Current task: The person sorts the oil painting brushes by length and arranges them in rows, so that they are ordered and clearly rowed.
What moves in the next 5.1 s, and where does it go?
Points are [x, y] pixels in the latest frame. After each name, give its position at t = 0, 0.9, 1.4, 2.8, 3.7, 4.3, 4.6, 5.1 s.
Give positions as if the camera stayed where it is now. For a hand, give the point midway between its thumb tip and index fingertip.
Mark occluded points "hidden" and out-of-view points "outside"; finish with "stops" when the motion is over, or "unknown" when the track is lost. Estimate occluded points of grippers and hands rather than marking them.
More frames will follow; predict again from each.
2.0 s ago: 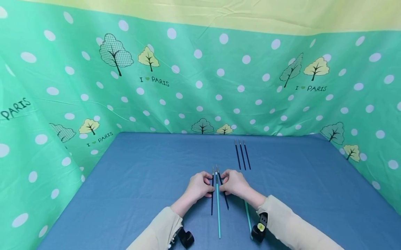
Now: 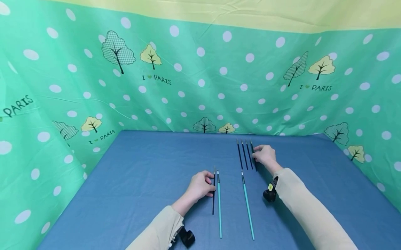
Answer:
long teal paintbrush: [219, 204] [219, 204] [219, 204] [219, 204] [219, 204] [223, 201] [224, 202] [228, 202]
right hand: [252, 152] [253, 152] [253, 153] [223, 185] [217, 193] [218, 192] [220, 192] [224, 191]

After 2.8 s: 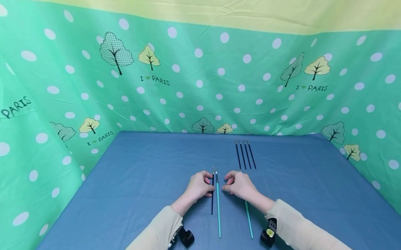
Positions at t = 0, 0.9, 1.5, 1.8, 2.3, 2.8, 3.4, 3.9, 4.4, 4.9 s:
long teal paintbrush: [218, 204] [218, 204] [222, 201] [222, 202] [227, 202] [240, 199] [254, 202] stops
right hand: [222, 185] [215, 193] [217, 192] [218, 191] [223, 191] [236, 188] [250, 191] stops

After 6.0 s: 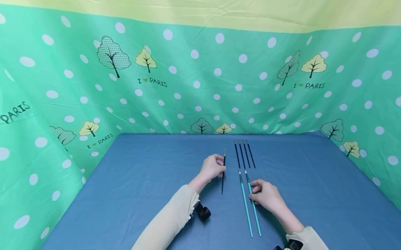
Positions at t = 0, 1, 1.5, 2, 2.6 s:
short black paintbrush: [224, 172] [230, 156] stops
left hand: [223, 164] [227, 149] stops

